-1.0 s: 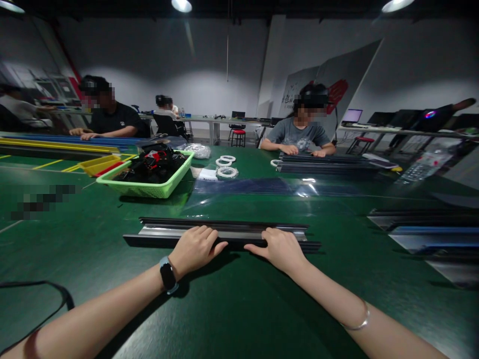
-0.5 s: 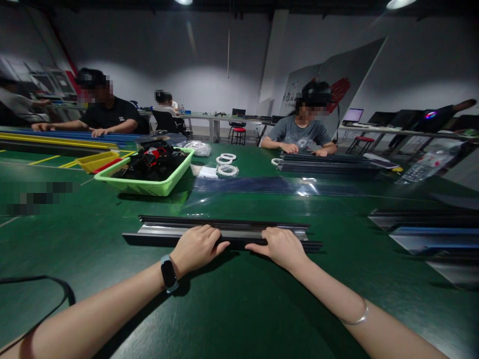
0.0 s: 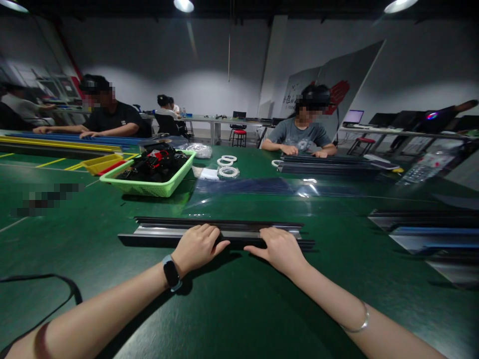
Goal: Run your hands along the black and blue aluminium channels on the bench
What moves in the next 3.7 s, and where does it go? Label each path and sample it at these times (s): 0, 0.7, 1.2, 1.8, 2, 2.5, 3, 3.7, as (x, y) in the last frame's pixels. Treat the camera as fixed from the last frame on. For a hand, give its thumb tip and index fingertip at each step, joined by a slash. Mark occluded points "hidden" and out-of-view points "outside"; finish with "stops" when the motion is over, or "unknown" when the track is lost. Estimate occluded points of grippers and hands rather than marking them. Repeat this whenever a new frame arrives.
black aluminium channel: (219, 234) (218, 234) (218, 234) (218, 233) (219, 233) (220, 233) (249, 237) (266, 242)
right hand: (249, 247)/(263, 241) (252, 244)/(270, 242) (249, 248)/(269, 241) (257, 245)/(277, 242) (258, 244)/(279, 240) (257, 244)/(275, 240) (296, 246)/(308, 245) (247, 237)/(256, 244)

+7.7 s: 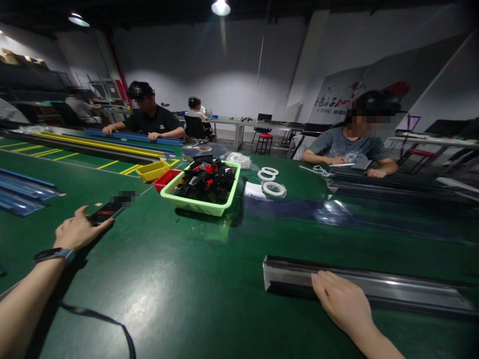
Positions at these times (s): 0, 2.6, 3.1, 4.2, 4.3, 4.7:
black aluminium channel: (359, 285) (398, 290) (402, 288) (387, 283) stops
black smartphone: (111, 208) (152, 231) stops
left hand: (113, 218)/(85, 207) outside (313, 304)/(307, 275) (298, 286)/(295, 268) (303, 285)/(300, 270) (326, 291)/(305, 280)
right hand: (314, 280)/(315, 284) (307, 293)/(309, 283) (311, 288)/(305, 272) (314, 290)/(307, 268) (314, 291)/(306, 268) (321, 290)/(311, 274)

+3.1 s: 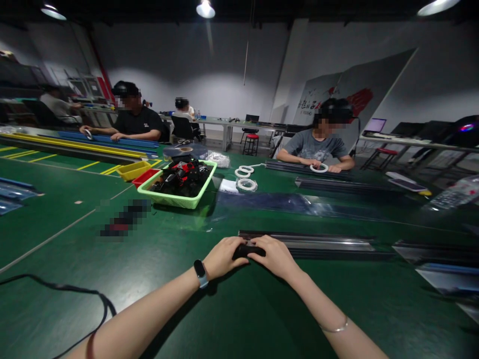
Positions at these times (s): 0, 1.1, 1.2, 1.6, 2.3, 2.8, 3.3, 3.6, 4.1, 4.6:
black aluminium channel: (307, 246) (300, 245) (300, 244) (301, 246) (295, 247) (290, 250) (288, 248) (288, 248) (282, 250) (280, 250)
left hand: (249, 263)/(249, 245) (240, 252)/(241, 241) (243, 251)/(245, 241) (261, 254)/(250, 250) (266, 257)/(249, 251) (253, 256)/(240, 251) (265, 258)/(249, 252) (262, 258)/(246, 252) (264, 260)/(249, 253) (266, 259)/(249, 253)
right hand: (251, 254)/(251, 244) (254, 255)/(254, 242) (254, 256)/(253, 241) (258, 255)/(255, 246) (260, 256)/(258, 244) (263, 259)/(263, 247) stops

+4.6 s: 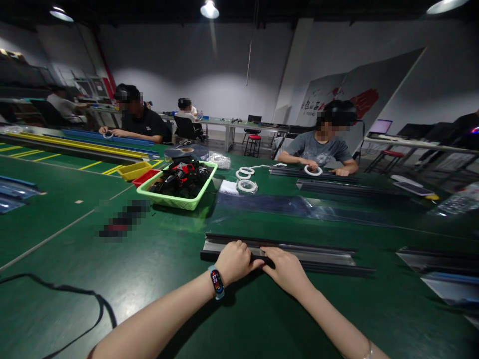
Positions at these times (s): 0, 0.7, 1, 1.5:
black aluminium channel: (278, 255) (273, 256) (273, 256) (267, 258)
right hand: (263, 264)/(261, 252) (267, 268)/(266, 255) (267, 266)/(265, 253) (272, 271)/(271, 258)

